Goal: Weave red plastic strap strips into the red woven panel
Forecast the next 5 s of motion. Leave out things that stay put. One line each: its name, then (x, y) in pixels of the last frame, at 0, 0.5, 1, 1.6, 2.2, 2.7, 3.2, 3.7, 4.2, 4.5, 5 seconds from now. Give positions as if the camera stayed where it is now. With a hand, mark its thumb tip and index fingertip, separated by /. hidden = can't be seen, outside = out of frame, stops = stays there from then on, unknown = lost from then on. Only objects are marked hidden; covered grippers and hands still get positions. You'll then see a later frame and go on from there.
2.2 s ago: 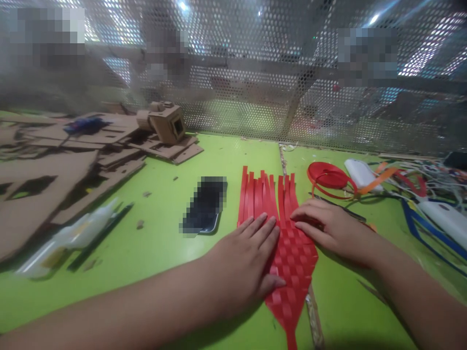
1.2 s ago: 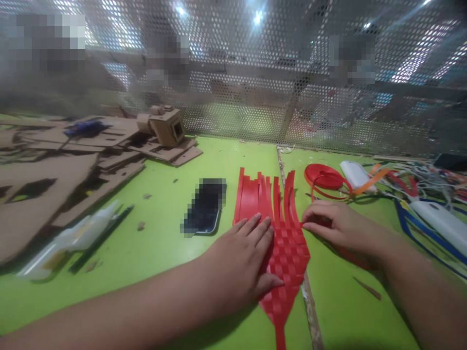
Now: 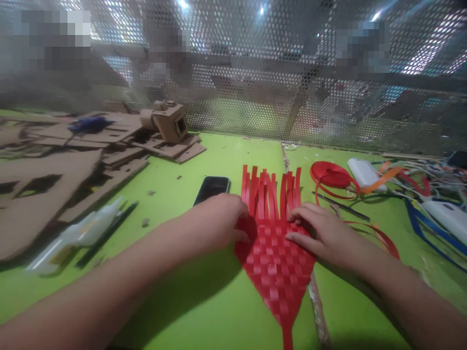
long loose red plastic strap: (376, 229) (376, 229) (376, 229) (376, 229) (376, 229) (376, 229) (376, 229) (376, 229) (376, 229) (314, 226) (317, 227)
left hand: (248, 239)/(246, 230) (248, 239)/(249, 232) (245, 237)/(247, 232) (242, 237)/(245, 234) (239, 221)/(248, 229) (242, 222)/(248, 228) (241, 205)/(247, 201) (254, 202)/(245, 204) (248, 221)/(241, 213) (252, 203)/(241, 183) (299, 283)/(299, 233)
right hand: (289, 235)/(290, 227) (290, 236)/(288, 225) (290, 234)/(291, 229) (287, 232)/(291, 230) (287, 231)/(279, 226) (287, 230)/(279, 226) (286, 231)/(279, 225) (287, 231)/(278, 225) (290, 230)/(280, 222) (311, 212)/(304, 212) (315, 224)/(319, 226)

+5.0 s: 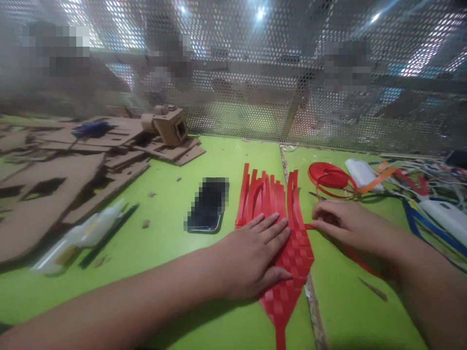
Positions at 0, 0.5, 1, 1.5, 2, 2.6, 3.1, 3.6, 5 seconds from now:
long loose red plastic strap: (314, 227) (311, 227) (310, 225) (311, 226) (323, 223) (314, 222) (311, 225) (361, 231) (364, 233)
left hand: (295, 281)/(296, 232) (294, 261)/(296, 233) (247, 202)/(238, 205) (246, 223)/(237, 224) (246, 222)/(236, 227) (245, 212)/(236, 218) (261, 206)/(254, 214) (261, 225)/(254, 225) (251, 219)/(251, 219)
right hand: (312, 224)/(316, 225) (308, 226)/(316, 230) (308, 224)/(318, 229) (308, 224)/(318, 229) (323, 222)/(324, 224) (307, 218)/(307, 221) (305, 224)/(301, 224) (281, 235)/(267, 218) (265, 215)/(264, 216)

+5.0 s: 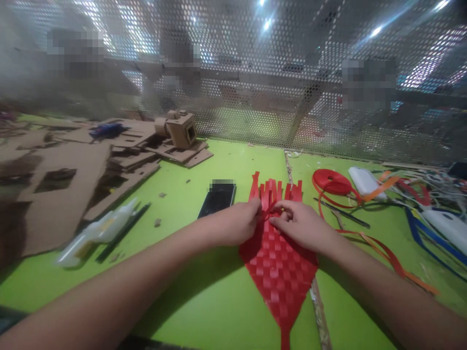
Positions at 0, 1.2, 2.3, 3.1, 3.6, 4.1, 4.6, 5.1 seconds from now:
long loose red plastic strap: (369, 239) (366, 234) (368, 235) (345, 256) (346, 258) (366, 233) stops
left hand: (258, 222)/(258, 222) (258, 222)/(260, 222) (261, 224)/(270, 218) (261, 226)/(273, 222) (262, 217)/(261, 219) (265, 225)/(259, 223) (265, 216)/(265, 219) (273, 222)/(269, 222)
right hand: (271, 219)/(271, 220) (282, 212)/(279, 215) (277, 209)/(276, 209) (286, 211)/(284, 205) (286, 209)/(281, 217) (277, 215)/(271, 199) (275, 221)/(270, 213) (281, 214)/(273, 207)

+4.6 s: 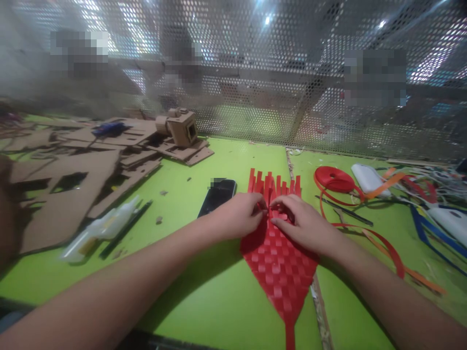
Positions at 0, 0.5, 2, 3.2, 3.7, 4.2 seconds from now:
left hand: (265, 213)/(265, 215) (273, 218)/(269, 219) (271, 218)/(272, 219) (262, 187)/(252, 203) (269, 205)/(260, 215) (273, 225)/(271, 224)
right hand: (275, 218)/(271, 210) (281, 211)/(274, 204) (280, 216)/(268, 209) (281, 211)/(271, 208) stops

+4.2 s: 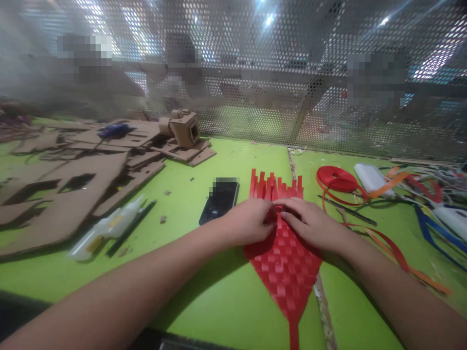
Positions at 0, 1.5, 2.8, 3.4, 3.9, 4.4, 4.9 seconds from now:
long loose red plastic strap: (371, 230) (353, 257) (350, 253) (352, 257) (347, 248) stops
left hand: (275, 225)/(273, 223) (280, 224)/(283, 228) (260, 178)/(250, 195) (258, 186)/(250, 194) (259, 180)/(247, 194) (265, 189)/(255, 200) (287, 235)/(292, 233)
right hand: (283, 212)/(268, 205) (291, 207)/(289, 199) (297, 201)/(295, 199) (291, 229)/(287, 222) (308, 192)/(307, 196) (296, 214)/(294, 212) (311, 213)/(316, 213)

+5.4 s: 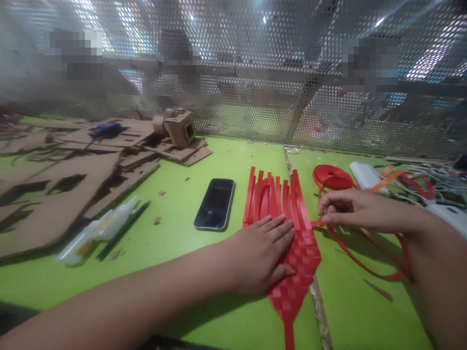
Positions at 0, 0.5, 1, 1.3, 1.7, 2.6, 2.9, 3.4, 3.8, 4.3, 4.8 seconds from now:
long loose red plastic strap: (343, 247) (352, 211) (310, 207) (316, 198) (312, 197) (304, 196) (308, 191) (333, 181) (326, 192) (321, 193) (299, 204)
right hand: (321, 220)/(324, 222) (311, 219)/(303, 221) (303, 205)/(306, 210) (301, 202)/(307, 206) unknown

